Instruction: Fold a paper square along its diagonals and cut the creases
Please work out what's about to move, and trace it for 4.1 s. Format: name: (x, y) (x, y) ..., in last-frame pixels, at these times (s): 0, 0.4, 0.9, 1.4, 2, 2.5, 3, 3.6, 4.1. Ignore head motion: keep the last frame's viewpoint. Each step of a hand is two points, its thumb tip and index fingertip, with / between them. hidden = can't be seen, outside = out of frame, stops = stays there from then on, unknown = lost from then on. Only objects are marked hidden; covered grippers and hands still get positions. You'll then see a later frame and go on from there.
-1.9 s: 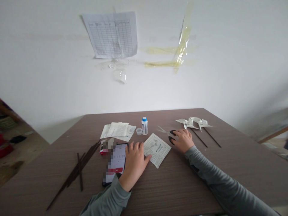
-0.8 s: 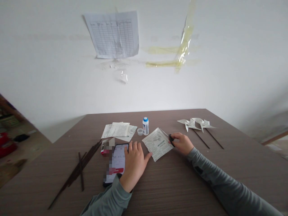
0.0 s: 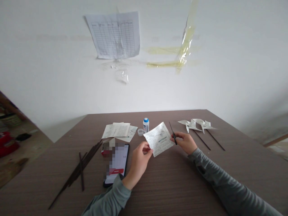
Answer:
printed paper square: (159, 139) (160, 139) (159, 139) (154, 136) (150, 132) (146, 131) stops
black-handled scissors: (173, 134) (176, 134) (175, 134) (177, 134) (168, 150) (164, 156) (160, 160) stops
left hand: (152, 150)/(152, 148) (158, 151)/(154, 152) (159, 151)/(153, 153) (156, 149)/(149, 150) (154, 145)/(146, 149) stops
right hand: (169, 138)/(170, 138) (169, 138)/(171, 137) (168, 139)/(172, 139) (173, 137)/(172, 135) (163, 149)/(161, 152) (157, 161)/(159, 159) (155, 168)/(157, 165) stops

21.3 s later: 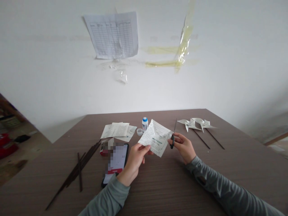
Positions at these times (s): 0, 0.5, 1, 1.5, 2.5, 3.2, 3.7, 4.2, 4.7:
printed paper square: (156, 137) (156, 136) (153, 136) (145, 131) (139, 128) stops
black-handled scissors: (174, 136) (174, 136) (171, 137) (165, 146) (159, 158) stops
left hand: (154, 145)/(150, 146) (157, 150)/(153, 149) (153, 148)/(149, 147) (149, 142)/(144, 144) (142, 140)/(140, 141) (145, 140)/(140, 141) stops
right hand: (164, 139)/(169, 135) (164, 139)/(169, 135) (162, 142)/(167, 138) (159, 150)/(158, 149) (154, 165)/(155, 164) stops

